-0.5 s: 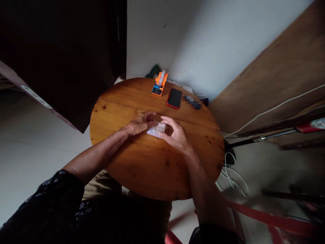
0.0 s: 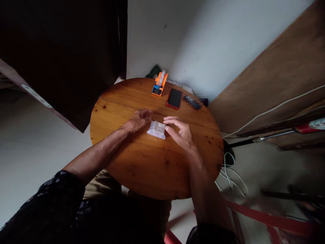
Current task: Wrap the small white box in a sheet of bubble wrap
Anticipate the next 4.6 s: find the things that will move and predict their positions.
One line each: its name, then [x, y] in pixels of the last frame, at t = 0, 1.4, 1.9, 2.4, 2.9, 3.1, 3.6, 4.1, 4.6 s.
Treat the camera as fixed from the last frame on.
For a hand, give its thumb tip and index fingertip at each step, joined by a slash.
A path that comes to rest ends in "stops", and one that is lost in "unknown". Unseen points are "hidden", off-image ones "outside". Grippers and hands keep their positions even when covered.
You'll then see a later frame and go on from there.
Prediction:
bubble wrap sheet: [157, 129] [161, 131] [164, 131] [165, 129] [161, 132] [160, 132] [163, 134] [164, 127] [162, 125]
left hand: [150, 119]/[153, 114] [161, 135]/[163, 120] [161, 140]/[167, 120] [164, 139]/[168, 117] [160, 133]/[162, 126] [160, 131]/[163, 119] [160, 130]/[166, 118] [160, 124]/[155, 111] [146, 114]/[147, 108]
right hand: [166, 126]/[163, 124] [173, 119]/[171, 120] [178, 116]/[176, 114] [174, 119]/[173, 117] [180, 115]/[181, 114] [173, 117]/[172, 120] [167, 121]/[167, 123] [174, 118]/[174, 120] [178, 117]/[178, 117]

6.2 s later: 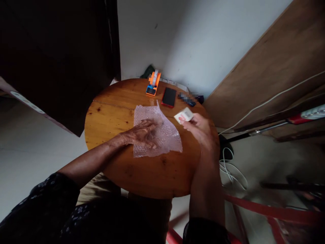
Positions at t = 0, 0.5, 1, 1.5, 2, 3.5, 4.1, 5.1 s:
bubble wrap sheet: [157, 132] [149, 129] [146, 129] [151, 129] [150, 126] [148, 131] [150, 130] [150, 133]
small white box: [184, 116] [189, 123] [191, 122] [191, 122] [191, 122] [191, 122] [191, 122] [162, 123]
left hand: [155, 149]/[160, 127] [152, 149]/[153, 138] [150, 148]/[160, 135] [150, 146]/[158, 133] [156, 139]/[159, 131] [152, 152]/[157, 141] [157, 156]/[165, 137] [151, 136]/[155, 131]
right hand: [179, 121]/[182, 120] [191, 116]/[196, 113] [154, 129]/[155, 130] [170, 128]/[167, 119] [170, 128]/[169, 118] [160, 123]/[158, 126] [169, 122]/[166, 119] [159, 126]/[161, 117]

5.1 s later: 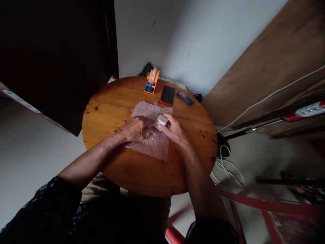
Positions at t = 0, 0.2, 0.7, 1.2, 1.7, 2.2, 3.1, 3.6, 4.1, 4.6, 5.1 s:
bubble wrap sheet: [151, 131] [151, 131] [151, 131] [151, 131] [151, 131] [151, 129] [154, 121] [154, 121] [157, 122] [157, 122] [156, 118]
small white box: [161, 122] [160, 124] [152, 126] [151, 127] [151, 127] [152, 127] [153, 127] [153, 127] [153, 127] [153, 127] hidden
left hand: [151, 135]/[154, 131] [146, 132]/[147, 129] [140, 123]/[145, 122] [142, 124]/[146, 123] [150, 131]/[154, 125] [150, 131]/[154, 125] [150, 128]/[149, 124] [151, 125]/[149, 124] [151, 124]/[146, 125] [150, 124]/[148, 121] [147, 123]/[148, 121]
right hand: [158, 126]/[160, 116] [158, 128]/[159, 119] [154, 134]/[153, 118] [152, 133]/[151, 123] [155, 157]/[155, 150] [155, 153]/[155, 154] [160, 127]/[159, 128] [160, 125]/[160, 126] [159, 124]/[161, 127] [166, 122]/[167, 124] [150, 129]/[149, 126]

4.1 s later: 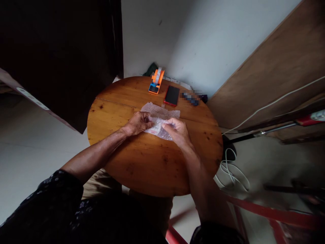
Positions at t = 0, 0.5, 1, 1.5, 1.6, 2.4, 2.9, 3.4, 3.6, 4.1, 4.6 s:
left hand: [154, 124]/[149, 124] [153, 124]/[151, 121] [150, 123]/[151, 120] [139, 119]/[138, 117] [138, 120]/[135, 118] [151, 121]/[150, 121] [155, 127]/[157, 124] [155, 127]/[158, 125] [156, 127]/[159, 125] [156, 129]/[161, 125] [157, 130]/[160, 121]
right hand: [162, 124]/[164, 126] [170, 122]/[171, 124] [153, 129]/[152, 125] [151, 129]/[150, 123] [151, 129]/[149, 123] [151, 129]/[152, 119] [168, 124]/[169, 115] [167, 127]/[171, 118] [167, 127]/[170, 117] [163, 120]/[166, 113] [160, 128]/[161, 113]

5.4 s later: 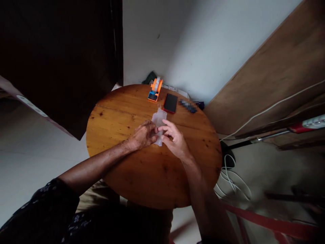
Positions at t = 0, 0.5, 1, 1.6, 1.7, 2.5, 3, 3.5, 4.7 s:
bubble wrap sheet: [159, 124] [159, 124] [159, 126] [159, 125] [160, 125] [156, 137] [156, 134] stops
left hand: [156, 136]/[155, 133] [156, 136]/[156, 131] [156, 137]/[160, 133] [156, 137]/[162, 129] [156, 137]/[162, 129] [153, 138]/[156, 130] [152, 140]/[154, 132] [158, 135]/[156, 126] [152, 144]/[153, 132]
right hand: [162, 136]/[161, 120] [162, 131]/[159, 121] [167, 124]/[168, 119] [160, 119]/[161, 116] [160, 118]/[160, 114] [158, 143]/[157, 139] [158, 136]/[159, 135] [160, 127]/[160, 131] [164, 131]/[164, 132]

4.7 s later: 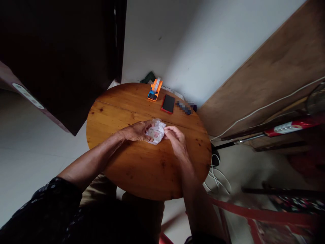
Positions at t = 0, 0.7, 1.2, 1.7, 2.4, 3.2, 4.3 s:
left hand: [152, 141]/[153, 130] [153, 143]/[160, 130] [153, 142]/[156, 133] [154, 138]/[156, 130] [155, 137]/[156, 123] [155, 132]/[156, 121] [157, 131]/[155, 120]
right hand: [164, 129]/[163, 130] [159, 131]/[156, 136] [163, 127]/[165, 122] [161, 124]/[161, 124] [161, 127]/[160, 128] [153, 134]/[156, 121] [159, 126]/[160, 120]

